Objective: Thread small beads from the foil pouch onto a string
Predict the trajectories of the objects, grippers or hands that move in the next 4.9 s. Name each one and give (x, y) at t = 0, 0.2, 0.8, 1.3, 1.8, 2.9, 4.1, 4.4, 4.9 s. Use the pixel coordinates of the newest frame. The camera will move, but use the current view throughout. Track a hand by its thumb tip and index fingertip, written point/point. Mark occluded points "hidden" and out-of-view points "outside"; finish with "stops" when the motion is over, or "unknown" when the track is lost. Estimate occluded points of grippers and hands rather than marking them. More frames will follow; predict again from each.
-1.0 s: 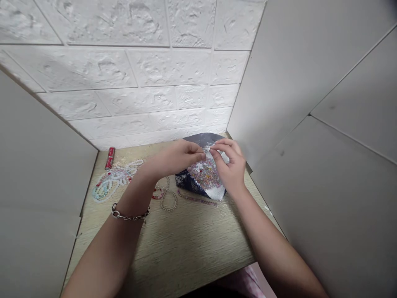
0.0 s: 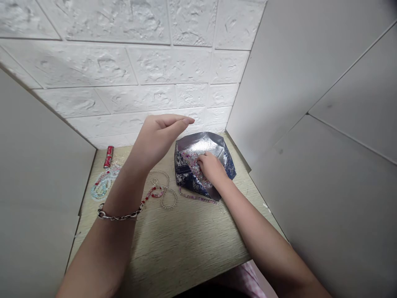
thin clear beading string: (193, 123) (186, 126) (203, 146) (210, 145) (211, 147) (212, 147) (209, 148) (208, 149) (205, 151)
left hand: (189, 122)/(192, 128) (182, 124)/(186, 130) (199, 144)/(201, 152) (210, 146)/(210, 152) (211, 148)/(210, 158) (215, 148)/(213, 158) (208, 151)/(204, 161) (208, 151)/(202, 162) (206, 153)/(201, 161)
right hand: (201, 160)/(200, 164) (201, 160)/(199, 164) (213, 146)/(211, 149) (217, 143)/(216, 145) (215, 146)/(215, 145) (215, 146)/(214, 145) (210, 147)/(210, 147) (210, 148)/(209, 148) (206, 151)/(205, 152)

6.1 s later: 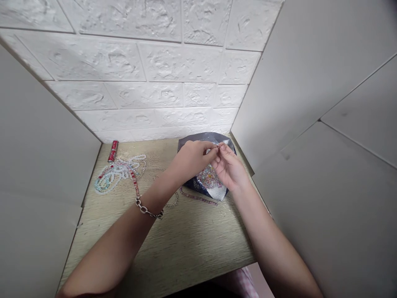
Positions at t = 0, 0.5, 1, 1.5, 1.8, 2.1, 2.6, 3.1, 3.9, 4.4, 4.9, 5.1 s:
left hand: (218, 150)/(213, 161) (218, 151)/(213, 163) (218, 150)/(213, 162) (218, 151)/(212, 164) (222, 148)/(212, 161) (220, 149)/(210, 159) (218, 150)/(209, 158) (212, 146)/(209, 153) (211, 147)/(208, 153) (210, 146)/(210, 152) (215, 147)/(212, 156) (216, 148)/(211, 157)
right hand: (220, 146)/(220, 147) (219, 146)/(219, 147) (219, 148)/(219, 148) (220, 146)/(218, 149) (221, 148)/(219, 151) (221, 148)/(218, 152) (223, 148)/(218, 149) (213, 160)/(210, 161) (211, 160)/(208, 161) (214, 151)/(211, 154) (222, 146)/(220, 145) (221, 146)/(220, 145)

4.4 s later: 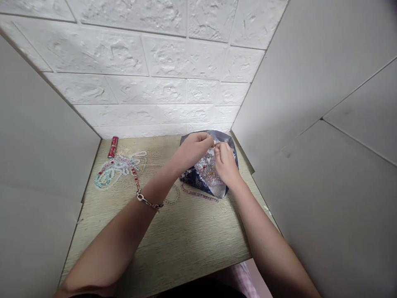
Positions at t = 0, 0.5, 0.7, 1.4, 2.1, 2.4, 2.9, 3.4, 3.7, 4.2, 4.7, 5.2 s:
left hand: (214, 142)/(213, 149) (218, 144)/(215, 152) (219, 145)/(214, 153) (215, 147)/(214, 153) (215, 146)/(213, 154) (216, 145)/(214, 153) (215, 145)/(213, 151) (219, 146)/(213, 154) (216, 148)/(212, 155) (210, 150)/(205, 155) (209, 148)/(200, 151) (214, 146)/(212, 153)
right hand: (216, 148)/(212, 151) (224, 143)/(223, 142) (224, 143)/(222, 142) (220, 145)/(220, 142) (218, 146)/(217, 143) (218, 147)/(217, 144) (219, 146)/(218, 148) (220, 146)/(218, 150) (220, 153)/(216, 152) (215, 159)/(213, 161) (218, 151)/(215, 156) (219, 147)/(216, 145)

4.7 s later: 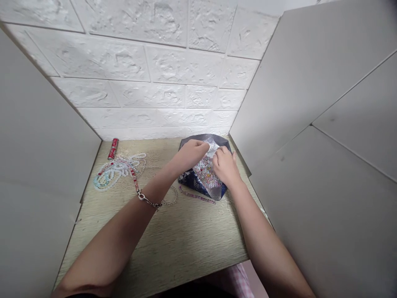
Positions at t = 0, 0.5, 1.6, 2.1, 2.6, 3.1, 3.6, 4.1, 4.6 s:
thin clear beading string: (209, 147) (212, 148) (213, 150) (212, 149) (212, 150) (211, 150) (209, 152) stops
left hand: (207, 151)/(199, 154) (211, 149)/(210, 156) (215, 152)/(213, 159) (216, 150)/(210, 160) (215, 151)/(210, 159) (215, 151)/(204, 160) (213, 152)/(208, 161) (208, 157)/(199, 164) (210, 153)/(201, 161)
right hand: (216, 154)/(213, 159) (217, 150)/(214, 148) (215, 153)/(216, 148) (212, 154)/(214, 149) (214, 153)/(215, 149) (213, 154)/(214, 149) (209, 155)/(210, 153) (208, 159)/(207, 165) (210, 155)/(207, 156)

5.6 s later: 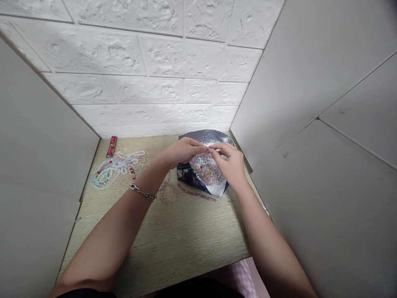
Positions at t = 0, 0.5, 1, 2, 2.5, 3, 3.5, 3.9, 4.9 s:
thin clear beading string: (208, 149) (208, 148) (207, 151) (210, 149) (207, 139) (208, 142) (210, 147) stops
left hand: (210, 148)/(204, 157) (211, 147)/(204, 157) (211, 152)/(201, 161) (213, 149)/(208, 156) (207, 137)/(204, 144) (208, 141)/(208, 149) (212, 147)/(209, 156) (213, 148)/(209, 155) (213, 147)/(206, 157)
right hand: (212, 150)/(208, 149) (211, 151)/(208, 149) (210, 154)/(205, 155) (213, 155)/(209, 155) (208, 160)/(205, 164) unknown

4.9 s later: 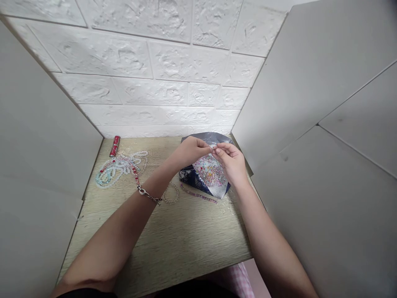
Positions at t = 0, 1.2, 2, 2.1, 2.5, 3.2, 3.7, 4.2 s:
right hand: (217, 150)/(218, 146) (217, 150)/(218, 145) (216, 151)/(218, 145) (215, 152)/(218, 145) (214, 152)/(217, 146) (214, 152)/(216, 146) (212, 154)/(214, 148) (212, 155)/(210, 153)

